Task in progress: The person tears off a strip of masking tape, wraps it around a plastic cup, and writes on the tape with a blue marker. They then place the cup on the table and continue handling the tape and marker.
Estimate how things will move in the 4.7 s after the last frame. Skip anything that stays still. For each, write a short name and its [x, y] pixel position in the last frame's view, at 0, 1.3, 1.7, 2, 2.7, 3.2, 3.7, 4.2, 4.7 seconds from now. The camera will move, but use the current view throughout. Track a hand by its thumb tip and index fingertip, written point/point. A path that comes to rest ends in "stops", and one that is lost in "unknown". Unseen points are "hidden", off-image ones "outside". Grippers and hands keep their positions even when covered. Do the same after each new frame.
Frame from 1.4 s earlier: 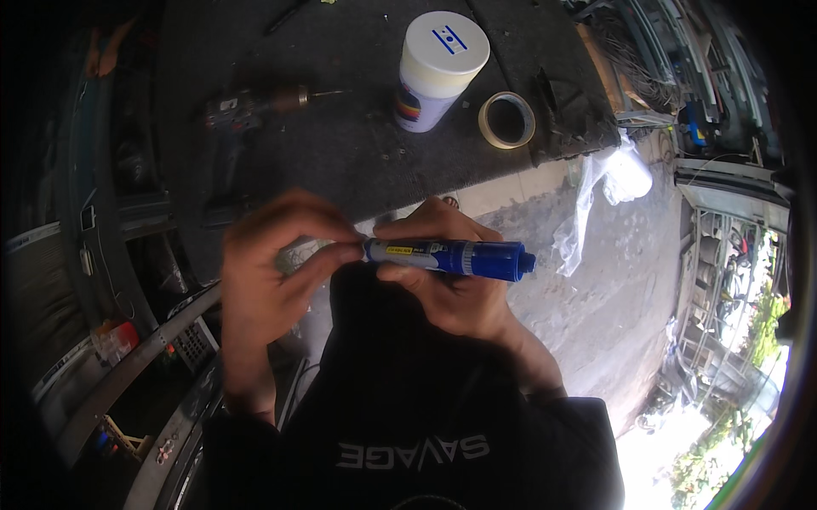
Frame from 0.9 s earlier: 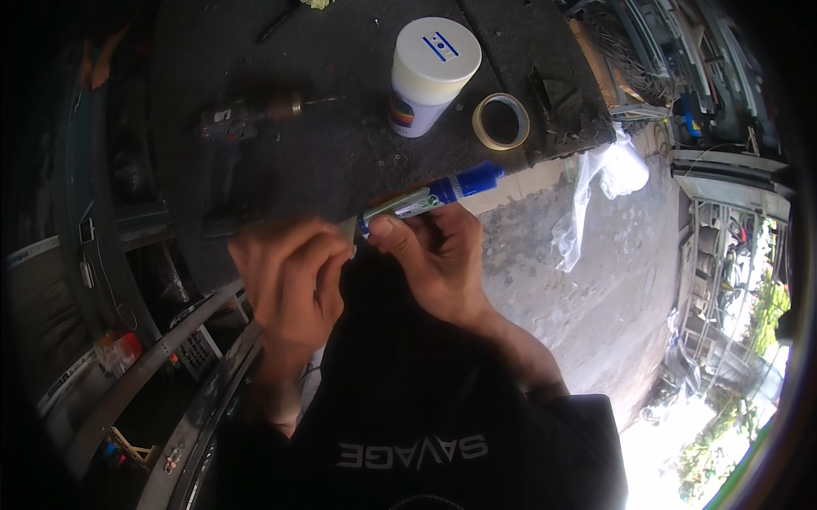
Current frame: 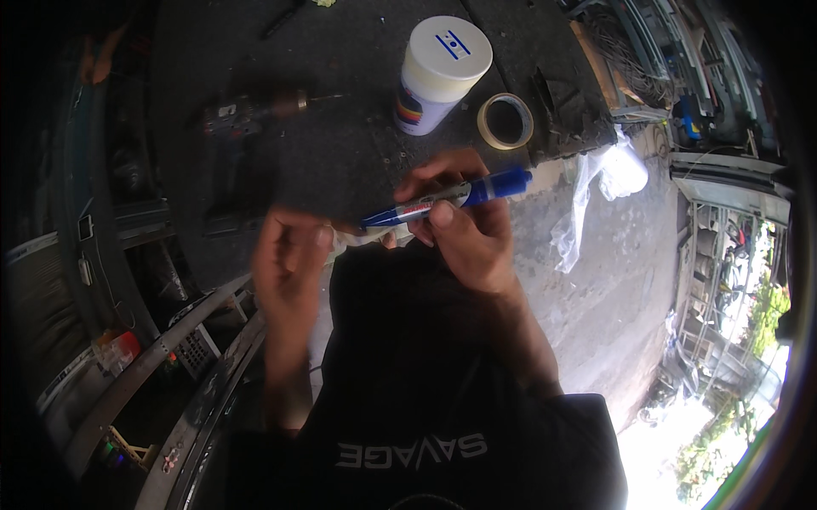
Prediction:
blue marker: [447, 199] [368, 164] [329, 169] stops
strip of masking tape: [345, 238] [333, 232] [339, 236] [364, 217] [379, 216] [368, 220] [394, 252] [407, 230] [397, 238]
left hand: [329, 236]/[317, 224] [315, 224]/[339, 218] [309, 232]/[321, 227] [283, 227]/[324, 219] [349, 232]/[348, 209] [319, 224]/[342, 216] [365, 251]/[387, 243] [395, 268]/[390, 265] [398, 263]/[382, 255]
right hand: [429, 204]/[422, 167] [360, 182]/[387, 177] [360, 229]/[372, 215] [390, 210]/[393, 214] [394, 230]/[414, 232] [399, 222]/[413, 223] [394, 228]/[394, 220] [443, 231]/[433, 219] [406, 238]/[408, 227]

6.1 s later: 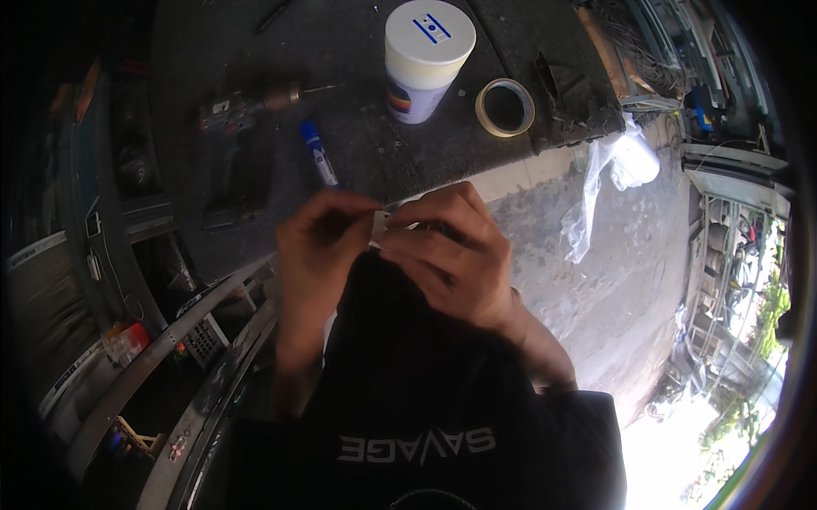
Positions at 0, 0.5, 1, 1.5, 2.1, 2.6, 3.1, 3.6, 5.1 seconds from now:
strip of masking tape: [379, 228] [386, 229] [387, 224] [387, 227] [389, 234] [389, 221] [387, 218] [399, 213] hidden
left hand: [372, 222]/[373, 204] [369, 224]/[369, 205] [359, 218]/[354, 186] [368, 229]/[376, 220] [377, 239]/[371, 229] [382, 239]/[366, 233] [377, 218]/[348, 207] [383, 228]/[380, 202] [453, 219]/[453, 220]
right hand: [392, 250]/[385, 236] [406, 258]/[387, 243] [390, 253]/[405, 220] [400, 228]/[399, 214] [404, 231]/[404, 213] [393, 235]/[398, 215] [400, 225]/[393, 208] [408, 221]/[406, 206] [495, 252]/[490, 222]

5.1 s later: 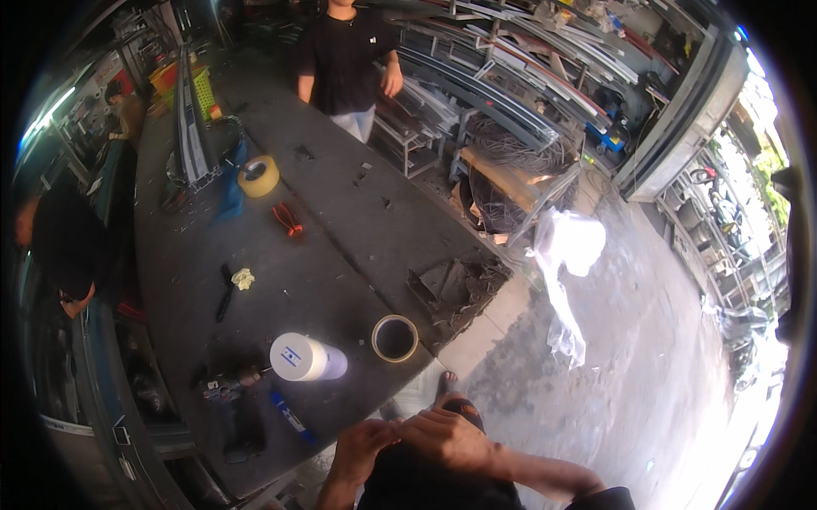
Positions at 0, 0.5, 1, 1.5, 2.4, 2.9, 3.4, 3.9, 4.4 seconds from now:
left hand: [390, 430]/[394, 429] [402, 436]/[403, 429] [405, 432]/[410, 426] [472, 422]/[471, 417] [622, 429]/[614, 432] [629, 412]/[625, 408] [577, 449]/[570, 444] [482, 410]/[480, 404] [466, 364]/[469, 368]
right hand: [418, 445]/[401, 430] [416, 432]/[415, 425] [425, 442]/[433, 435] [490, 442]/[497, 432] [623, 444]/[622, 452] [645, 422]/[638, 422] [592, 439]/[586, 437] [507, 342]/[505, 345] [486, 297]/[490, 300]

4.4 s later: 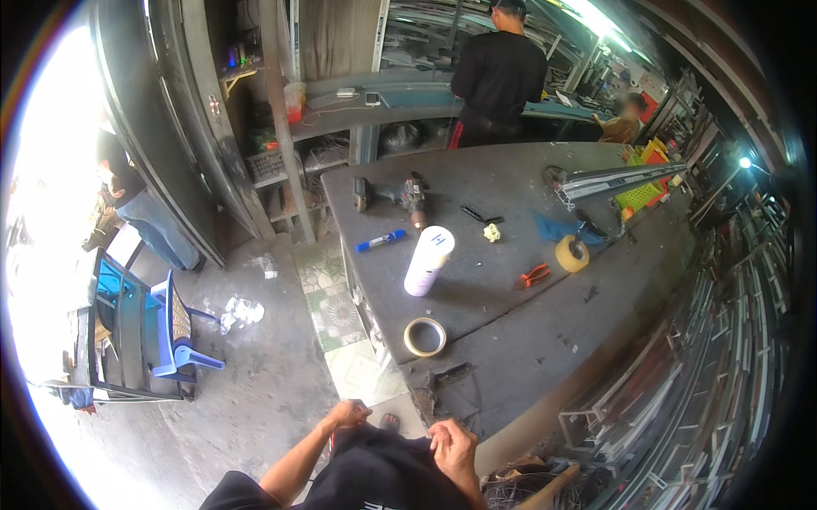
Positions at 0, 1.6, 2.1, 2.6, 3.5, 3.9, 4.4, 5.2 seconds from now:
left hand: [370, 411]/[364, 414] [304, 415]/[308, 418] [313, 471]/[318, 472] [298, 445]/[302, 454] [443, 456]/[429, 455] [515, 417]/[500, 419] [609, 344]/[600, 344] [671, 271]/[668, 274]

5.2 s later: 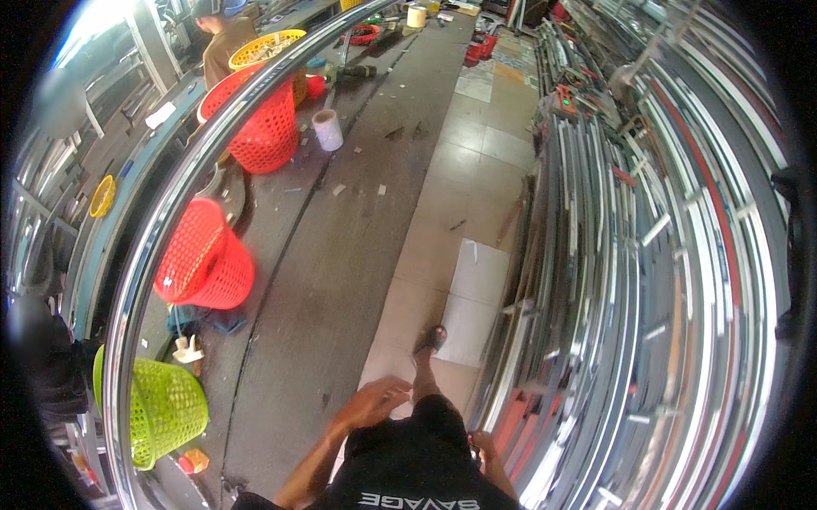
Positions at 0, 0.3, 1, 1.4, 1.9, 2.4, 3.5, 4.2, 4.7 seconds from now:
left hand: [406, 395]/[408, 390] [444, 284]/[437, 288] [444, 120]/[447, 135] [472, 98]/[480, 114] [495, 56]/[499, 69] [448, 35]/[451, 40] [445, 33]/[434, 29] [442, 37]/[437, 34] [442, 34]/[439, 34]
right hand: [463, 436]/[466, 437] [492, 378]/[489, 382] [512, 259]/[513, 262] [522, 222]/[522, 218] [528, 142]/[530, 145] [493, 95]/[497, 102] [492, 76]/[494, 77] [486, 59]/[486, 62] [466, 22]/[469, 26]

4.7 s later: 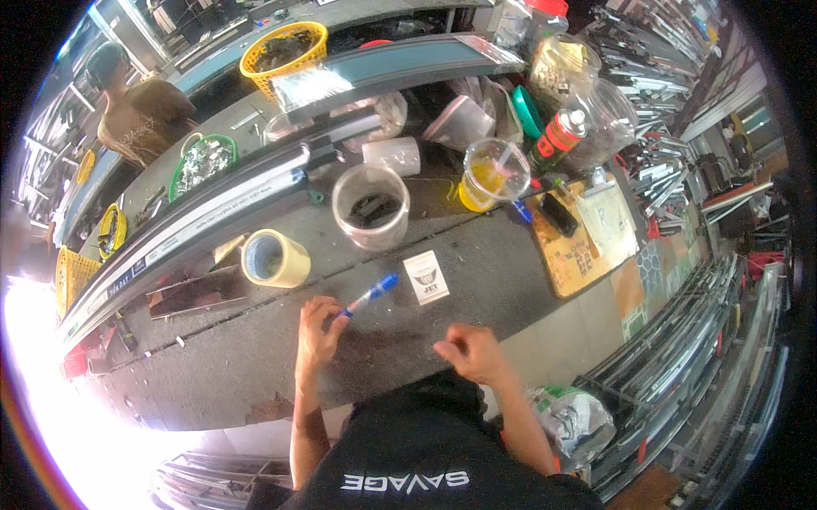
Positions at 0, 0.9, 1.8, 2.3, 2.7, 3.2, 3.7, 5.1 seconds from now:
blue marker: [368, 297] [389, 323] [399, 323] [401, 323] [399, 321] [395, 319] [395, 322] [417, 327]
left hand: [345, 321]/[340, 314] [364, 341]/[361, 329] [371, 336]/[365, 326] [375, 337]/[367, 326] [369, 335]/[365, 324] [370, 333]/[369, 317] [370, 333]/[364, 321] [361, 317]/[354, 312]
right hand: [436, 347]/[453, 347] [380, 312]/[385, 334] [400, 302]/[411, 325] [397, 310]/[408, 325] [395, 304]/[402, 322] [390, 299]/[400, 326] [395, 301]/[402, 331] [416, 316]/[418, 327]

